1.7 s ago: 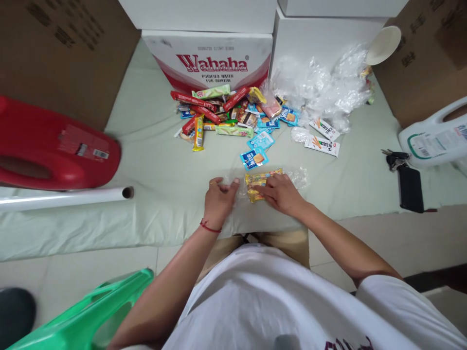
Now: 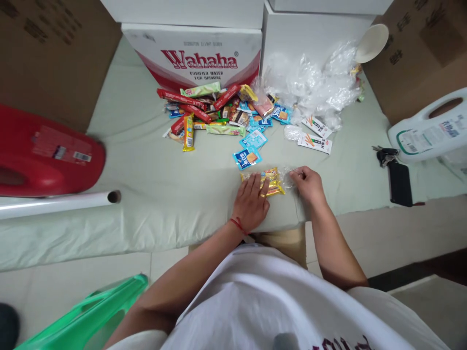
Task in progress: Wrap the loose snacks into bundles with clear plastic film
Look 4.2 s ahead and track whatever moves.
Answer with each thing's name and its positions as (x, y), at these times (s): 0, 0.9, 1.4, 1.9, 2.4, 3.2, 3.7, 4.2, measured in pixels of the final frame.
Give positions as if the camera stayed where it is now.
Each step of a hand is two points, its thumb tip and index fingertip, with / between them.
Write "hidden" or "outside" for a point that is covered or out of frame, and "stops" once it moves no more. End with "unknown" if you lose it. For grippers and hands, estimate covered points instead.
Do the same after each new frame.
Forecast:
yellow snack bundle in clear film: (267, 183) (262, 185) (261, 185) (253, 182) (257, 182) (256, 173) (239, 172) (326, 154)
left hand: (266, 198)/(267, 179) (263, 200)/(264, 182) (262, 201)/(265, 182) (256, 203)/(256, 177) (249, 197)/(260, 183) (245, 185)/(251, 172) (236, 184)/(239, 182) (238, 191)/(241, 188)

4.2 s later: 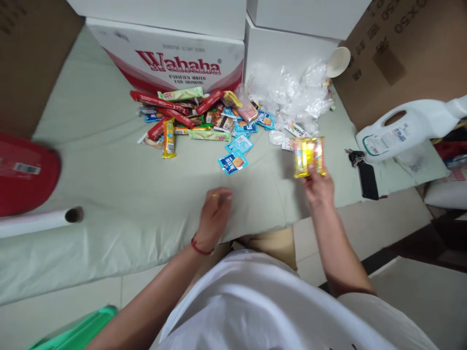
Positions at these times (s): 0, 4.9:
yellow snack bundle in clear film: (309, 157) (333, 96)
right hand: (308, 162)/(313, 162) (279, 147)/(276, 142)

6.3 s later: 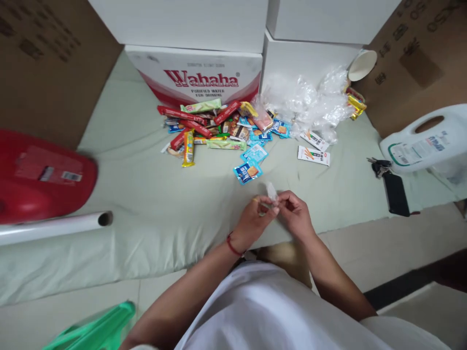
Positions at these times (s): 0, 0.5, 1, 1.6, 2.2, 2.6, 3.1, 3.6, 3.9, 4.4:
crumpled clear plastic film sheet: (271, 193) (268, 198) (268, 196) (267, 191) (278, 189) (265, 198) (265, 208) (269, 213) (266, 212) (268, 202)
left hand: (273, 208)/(266, 207) (268, 200)/(264, 203) (265, 201)/(261, 205) (245, 191)/(242, 189) (256, 195)/(246, 192) (258, 197)/(252, 201) (259, 198)/(255, 195) (256, 195)/(251, 209) (248, 191)/(246, 207) (267, 214)/(264, 213)
right hand: (276, 200)/(278, 203) (274, 199)/(277, 201) (272, 192)/(275, 197) (288, 195)/(293, 197) (283, 196)/(286, 198) (276, 201)/(283, 203) (272, 214)/(278, 216) (280, 193)/(281, 199) (289, 193)/(288, 199) (286, 201)/(285, 205)

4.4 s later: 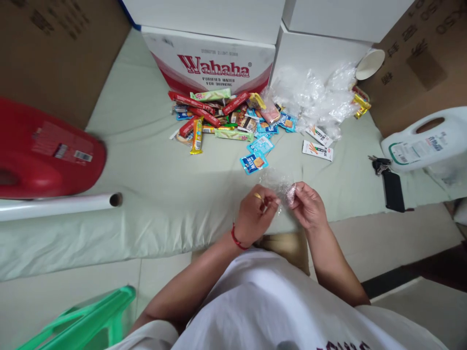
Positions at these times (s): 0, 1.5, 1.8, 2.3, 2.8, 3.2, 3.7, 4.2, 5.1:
crumpled clear plastic film sheet: (277, 189) (273, 185) (272, 184) (277, 184) (285, 186) (280, 189) (273, 203) (267, 198) (275, 211)
left hand: (276, 199)/(274, 199) (276, 195)/(271, 196) (275, 194)/(269, 197) (280, 204)/(278, 201) (274, 209)/(279, 209) (280, 218)/(286, 219) (276, 194)/(274, 206) (283, 213)/(282, 217) (279, 205)/(274, 210)
right hand: (296, 187)/(293, 192) (277, 205)/(278, 192) (277, 203)/(275, 201) (285, 197)/(281, 198) (286, 196)/(286, 199) (288, 196)/(289, 197) (286, 209)/(280, 209) (295, 201)/(288, 199) (282, 207)/(279, 204)

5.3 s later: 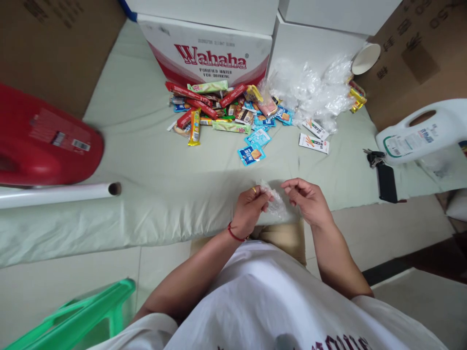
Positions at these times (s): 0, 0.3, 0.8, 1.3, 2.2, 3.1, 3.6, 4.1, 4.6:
crumpled clear plastic film sheet: (272, 201) (274, 199) (272, 203) (265, 191) (267, 182) (258, 182) (256, 185) (254, 188) (258, 187)
left hand: (273, 193)/(271, 200) (272, 197)/(272, 203) (272, 191)/(268, 195) (269, 188)/(261, 193) (249, 191)/(238, 190) (284, 194)/(280, 196) (282, 198)/(280, 199) (280, 206)/(281, 211) (273, 188)/(269, 194)
right hand: (283, 189)/(280, 188) (276, 192)/(277, 195) (274, 192)/(274, 194) (275, 201)/(268, 201) (289, 189)/(291, 190) (285, 197)/(280, 199) (283, 192)/(283, 195) (281, 194)/(282, 199) (281, 199)/(280, 205)

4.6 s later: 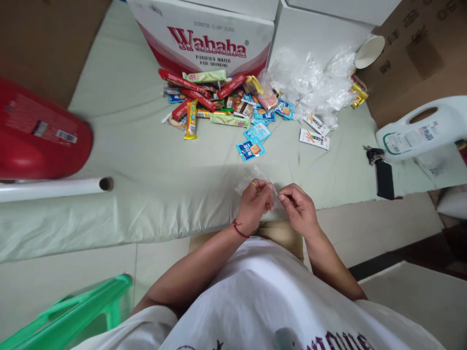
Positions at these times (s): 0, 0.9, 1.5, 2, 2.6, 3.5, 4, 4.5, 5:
crumpled clear plastic film sheet: (258, 183) (270, 188) (270, 195) (269, 182) (264, 195) (262, 178) (266, 174) (269, 170) (276, 169)
left hand: (274, 184)/(269, 191) (272, 193)/(268, 196) (257, 183)/(246, 176) (264, 193)/(254, 193) (227, 203)/(220, 203) (251, 221)/(254, 207) (253, 202)/(255, 204) (265, 200)/(261, 204) (265, 201)/(266, 202)
right hand: (282, 196)/(280, 202) (285, 181)/(285, 187) (288, 178)/(290, 184) (283, 190)/(288, 172) (291, 160)/(296, 164) (303, 161)/(300, 159) (275, 204)/(268, 209) (276, 194)/(269, 193) (276, 199)/(274, 195)

